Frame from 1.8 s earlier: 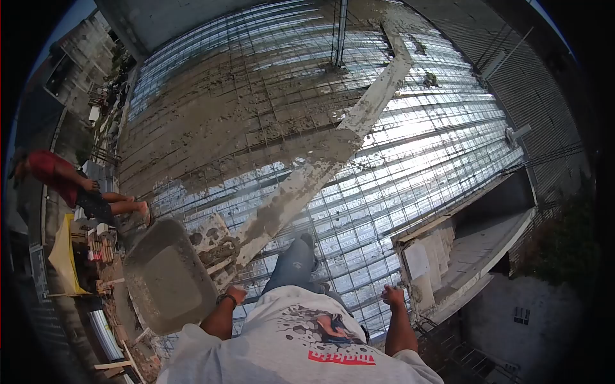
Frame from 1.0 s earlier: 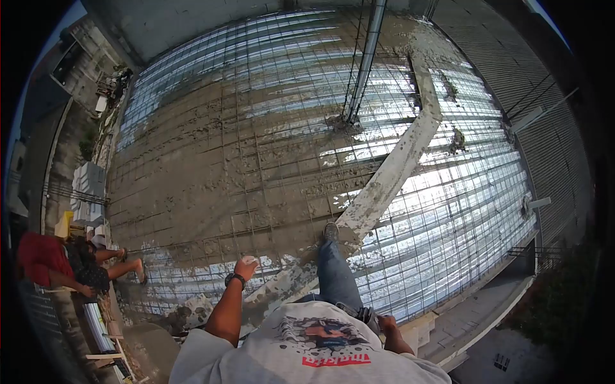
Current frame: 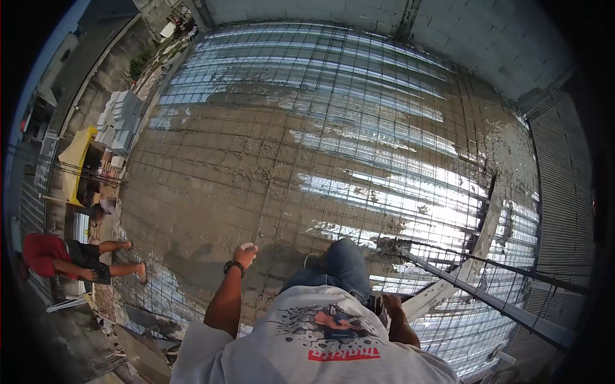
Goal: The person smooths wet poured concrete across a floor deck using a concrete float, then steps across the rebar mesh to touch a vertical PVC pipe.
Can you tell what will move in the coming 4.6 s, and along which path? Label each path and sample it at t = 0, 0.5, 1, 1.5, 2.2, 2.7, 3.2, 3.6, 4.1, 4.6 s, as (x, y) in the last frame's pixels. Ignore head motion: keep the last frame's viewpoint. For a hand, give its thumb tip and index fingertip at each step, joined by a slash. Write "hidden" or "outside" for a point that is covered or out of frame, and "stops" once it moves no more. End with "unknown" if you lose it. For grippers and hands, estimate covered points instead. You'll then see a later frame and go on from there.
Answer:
clear plastic water bottle with blue cap: (247, 247) (232, 142) (229, 72) (231, 32) hidden hidden hidden hidden (167, 19) outside
left hand: (255, 246)/(253, 245) (279, 186)/(277, 186) (270, 108)/(268, 113) (237, 30)/(236, 34) (233, 37)/(232, 39) (193, 24)/(191, 25) (198, 18)/(197, 19) (190, 18)/(189, 19) (169, 18)/(170, 19) outside
right hand: (382, 294)/(385, 298) (391, 158)/(391, 161) (345, 66)/(347, 68) (321, 25)/(322, 28) outside outside outside outside outside outside

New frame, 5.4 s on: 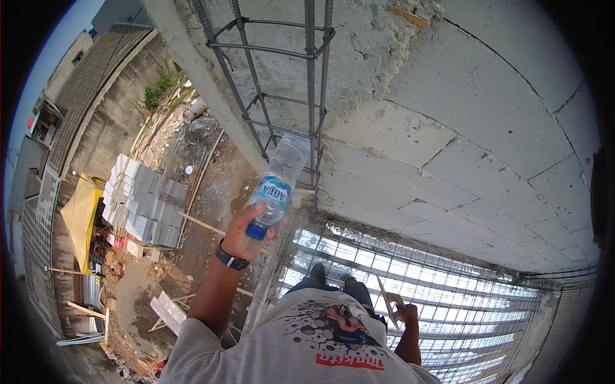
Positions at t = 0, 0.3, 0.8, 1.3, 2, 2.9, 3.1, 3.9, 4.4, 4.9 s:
white concrete float with cream handle: (389, 302) (392, 297) (386, 292) (387, 306) (383, 293) (402, 306) (419, 310) (475, 365) (474, 369) (497, 367)
clear plastic water bottle with blue cap: (278, 185) (260, 214) (289, 160) (286, 158) (287, 157) (295, 166) (295, 166) hidden hidden hidden
left hand: (257, 201)/(275, 201) (236, 238)/(259, 233) (283, 153)/(301, 157) (288, 152)/(303, 156) (290, 150)/(305, 155) (298, 203)/(314, 205) (359, 232)/(358, 233) (439, 278)/(433, 277) (527, 277)/(524, 274) (524, 298)/(522, 296)
right hand: (397, 305)/(401, 310) (400, 298)/(404, 302) (395, 294)/(401, 297) (396, 307)/(402, 314) (392, 299)/(398, 302) (411, 313)/(412, 316) (424, 321)/(422, 324) (474, 366)/(468, 367) (476, 370)/(468, 371) (498, 369)/(494, 370)

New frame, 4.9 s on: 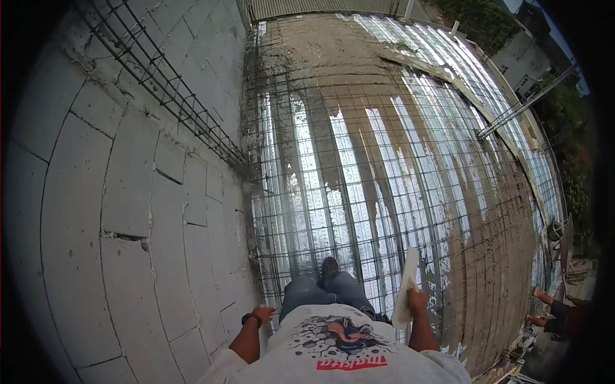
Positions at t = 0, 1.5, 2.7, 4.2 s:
white concrete float with cream handle: (406, 287) (335, 34) (306, 53) (333, 50)
left hand: (274, 308)/(273, 310) (252, 39)/(247, 42) (227, 31)/(225, 23) (226, 29)/(226, 21)
right hand: (411, 288)/(411, 292) (338, 32)/(339, 36) (309, 51)/(307, 54) (333, 46)/(334, 51)

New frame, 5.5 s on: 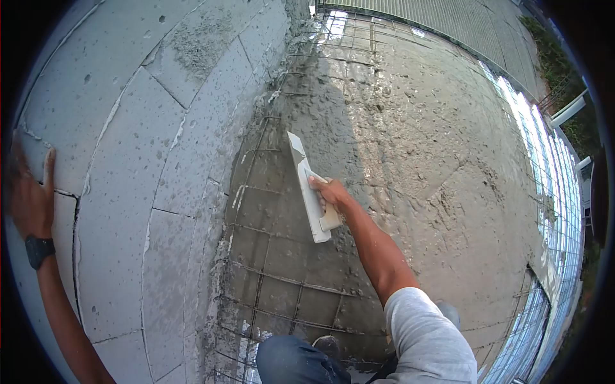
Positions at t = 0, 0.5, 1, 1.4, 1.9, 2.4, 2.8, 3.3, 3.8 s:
white concrete float with cream handle: (309, 187) (466, 250) (395, 186) (329, 196) (411, 263) (323, 249) (262, 236) (447, 216) (338, 159)
right hand: (311, 178)/(318, 190) (478, 241)/(471, 249) (406, 177)/(400, 189) (336, 187)/(337, 200) (412, 256)/(408, 262) unknown

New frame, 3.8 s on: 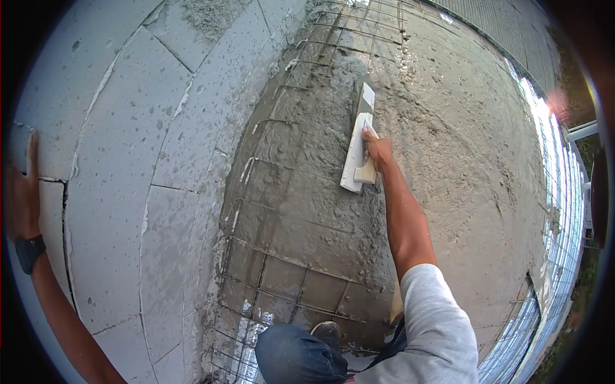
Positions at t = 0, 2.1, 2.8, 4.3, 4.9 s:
white concrete float with cream handle: (359, 138) hidden (492, 200) (450, 263) (316, 245)

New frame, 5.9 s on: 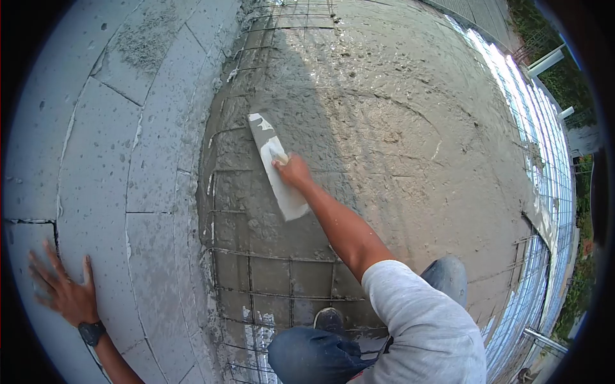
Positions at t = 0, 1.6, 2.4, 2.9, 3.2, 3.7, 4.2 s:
white concrete float with cream handle: (278, 167) (447, 153) (446, 94) (443, 68) (419, 46) (383, 30) (337, 14)
left hand: (79, 253)/(46, 242) outside unknown
right hand: (273, 163)/(288, 161) (459, 151)/(451, 169) unknown

